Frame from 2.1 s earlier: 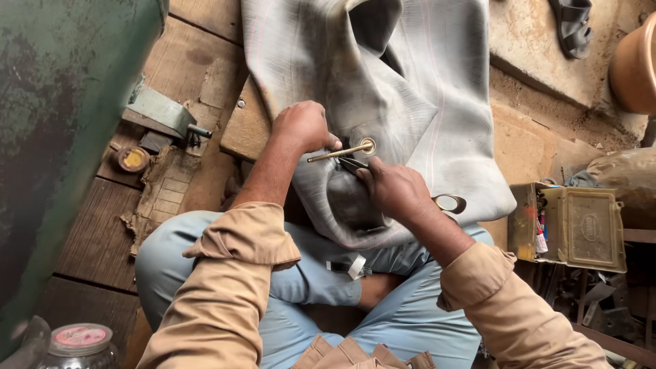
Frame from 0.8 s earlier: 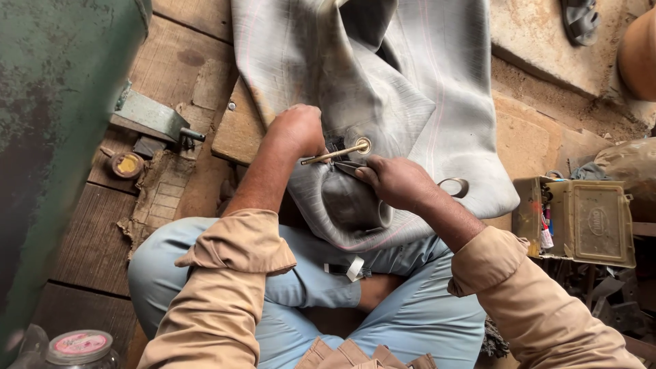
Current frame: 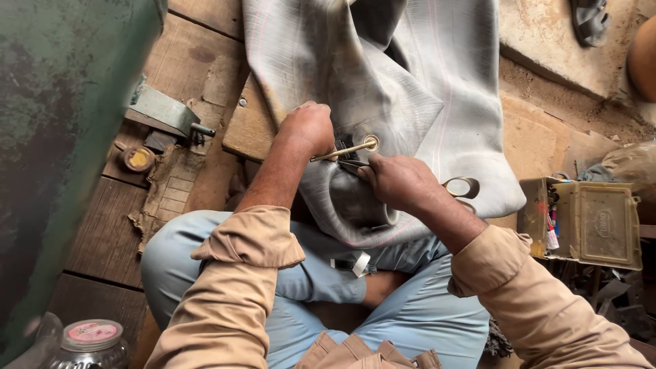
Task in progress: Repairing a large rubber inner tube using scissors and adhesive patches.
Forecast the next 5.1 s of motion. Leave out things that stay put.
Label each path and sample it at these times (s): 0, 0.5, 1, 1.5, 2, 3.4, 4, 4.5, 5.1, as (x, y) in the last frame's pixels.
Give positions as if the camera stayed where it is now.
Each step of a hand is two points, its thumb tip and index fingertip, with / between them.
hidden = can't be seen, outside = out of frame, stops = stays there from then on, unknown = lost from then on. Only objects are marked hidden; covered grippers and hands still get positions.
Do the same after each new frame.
metal scissors with brass handles: (406, 176) (394, 190) (396, 190) (398, 186) (406, 207) (425, 197) (411, 204) (408, 198) (404, 202)
large gray rubber inner tube: (381, 105) (380, 108) (381, 105) (378, 104) (387, 101) (404, 114) stops
left hand: (333, 158)/(322, 125) (343, 148)/(323, 130) (345, 146)/(322, 128) (346, 145)/(323, 127) (324, 110)/(307, 102) (329, 162)/(350, 147) (329, 157)/(349, 147) (325, 154)/(341, 142) (321, 150)/(344, 137)
right hand: (360, 171)/(378, 173) (369, 170)/(371, 180) (377, 166)/(379, 182) (366, 167)/(369, 165) (380, 195)/(393, 199) (392, 187)/(394, 156) (378, 188)/(379, 161) (374, 184)/(372, 160) (374, 182)/(372, 157)

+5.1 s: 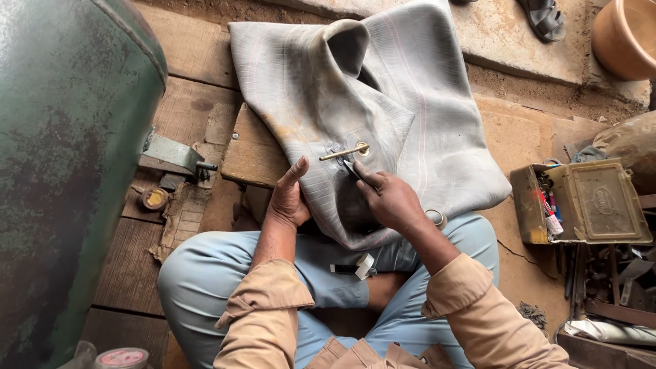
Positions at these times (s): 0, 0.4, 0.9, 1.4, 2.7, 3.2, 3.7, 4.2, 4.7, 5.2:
metal scissors with brass handles: (390, 199) (386, 195) (379, 201) (380, 203) (380, 205) (380, 202) (379, 202) (373, 191) (377, 187) (382, 196)
left hand: (303, 160)/(326, 150) (288, 147)/(310, 138) (296, 151)/(317, 142) (312, 165)/(325, 157) (306, 163)/(319, 154) (307, 164)/(322, 158) (307, 161)/(323, 156) stops
right hand: (360, 186)/(355, 164) (365, 179)/(359, 162) (351, 182)/(350, 163) (348, 183)/(347, 164) (352, 188)/(349, 167) (356, 185)/(354, 167) (354, 175)/(351, 158) (355, 172)/(362, 164) (355, 171)/(359, 165) (362, 180)/(366, 170)

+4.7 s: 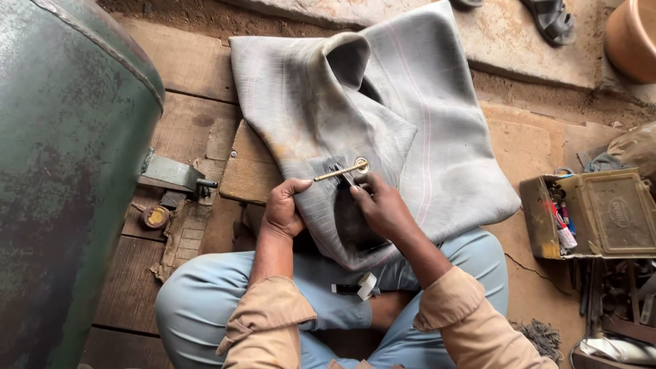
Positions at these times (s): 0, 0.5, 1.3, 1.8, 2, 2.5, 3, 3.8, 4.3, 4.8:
metal scissors with brass handles: (375, 207) (384, 222) (382, 235) (384, 235) (414, 239) (460, 265) stops
black patch strip with white backing: (358, 287) (358, 287) (358, 287) (358, 287) (358, 287) (358, 287) (339, 275) (368, 277) (354, 259) (349, 264)
large gray rubber inner tube: (370, 133) (371, 134) (367, 136) (368, 136) (369, 135) (358, 142) (378, 144) stops
left hand: (304, 179)/(320, 175) (304, 177)/(321, 172) (302, 177)/(320, 170) (303, 178)/(320, 170) (303, 177)/(320, 169) (280, 174)/(290, 168) (299, 228)/(297, 221) (350, 272)/(355, 266) (312, 252)/(317, 255) (327, 257)/(335, 260)
right hand: (354, 189)/(358, 182) (361, 198)/(365, 187) (363, 203)/(363, 196) (361, 206)/(365, 195) (379, 208)/(386, 195) (371, 268)/(371, 253) (364, 291)/(364, 283) (375, 275)/(364, 272) (377, 271)/(368, 267) (355, 276)/(357, 265)

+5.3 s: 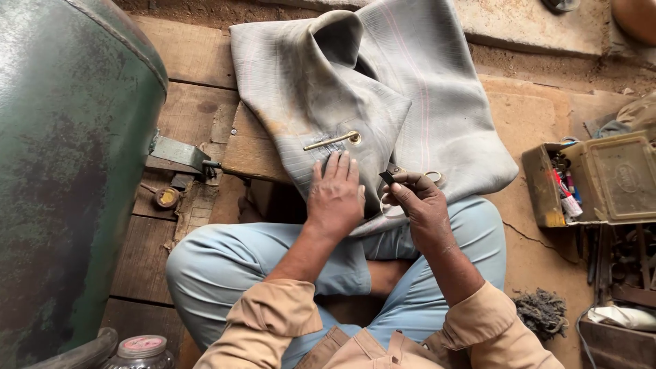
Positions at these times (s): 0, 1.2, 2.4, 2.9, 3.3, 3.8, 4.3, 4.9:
black patch strip with white backing: (390, 181) (338, 151) (329, 153) (323, 157) stops
large gray rubber inner tube: (367, 109) (359, 107) (348, 113) (345, 115) stops
left hand: (362, 189)/(352, 159) (327, 161)/(307, 150) (321, 159)/(312, 154) (321, 163)/(314, 155) (322, 163)/(314, 155) (323, 161)/(315, 153) (323, 158)/(316, 156) (318, 162)/(314, 156)
right hand: (397, 186)/(394, 180) (344, 149)/(344, 151) (345, 150)/(346, 145) (339, 151)/(344, 138) stops

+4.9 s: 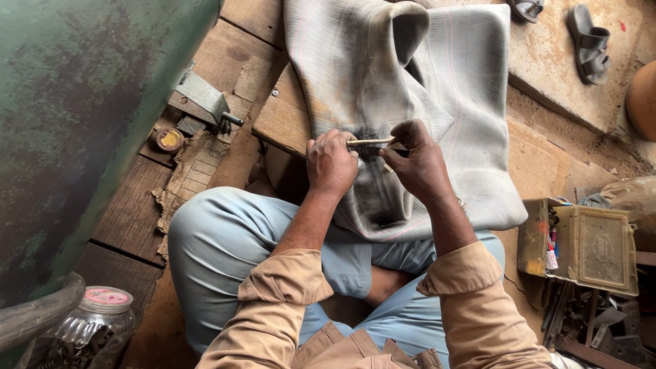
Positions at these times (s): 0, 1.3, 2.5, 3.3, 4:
black patch strip with white backing: (371, 153) (367, 153) (375, 153) (380, 153) (385, 153)
large gray rubber inner tube: (399, 117) (398, 117) (399, 117) (403, 112) (414, 108)
left hand: (354, 152)/(353, 146) (354, 153)/(355, 146) (356, 148)/(354, 143) (363, 146)/(356, 144) (368, 146)/(359, 145)
right hand: (383, 149)/(396, 134) (374, 152)/(387, 137) (383, 154)/(391, 144) (391, 145)/(402, 141) (394, 141)/(407, 140)

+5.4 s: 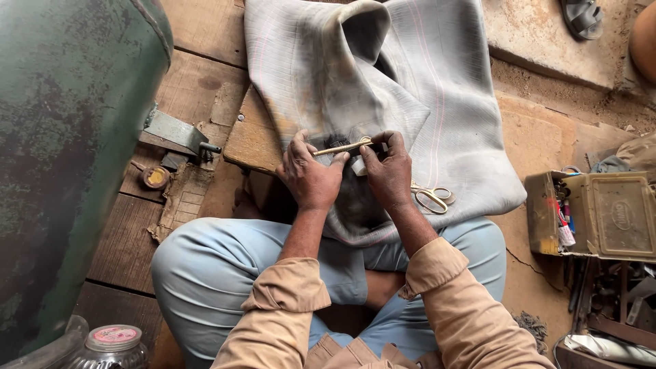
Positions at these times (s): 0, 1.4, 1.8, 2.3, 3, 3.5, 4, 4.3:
metal scissors with brass handles: (418, 191) (425, 202) (432, 222) (410, 257) (378, 199) (368, 182) (373, 184) (368, 180)
black patch strip with white backing: (357, 160) (372, 145) (371, 142) (369, 143) (374, 141) stops
left hand: (347, 158)/(305, 132) (368, 146)/(367, 142) (366, 142)/(367, 138) (362, 141)/(367, 133) (371, 144)/(373, 136) (372, 142)/(373, 135) stops
right hand: (363, 146)/(375, 141) (435, 217)/(445, 208) (460, 259)/(452, 239) (439, 276)/(411, 280) (364, 230)/(398, 228) (358, 211)/(392, 208) (362, 215)/(396, 214) (353, 211)/(391, 205)

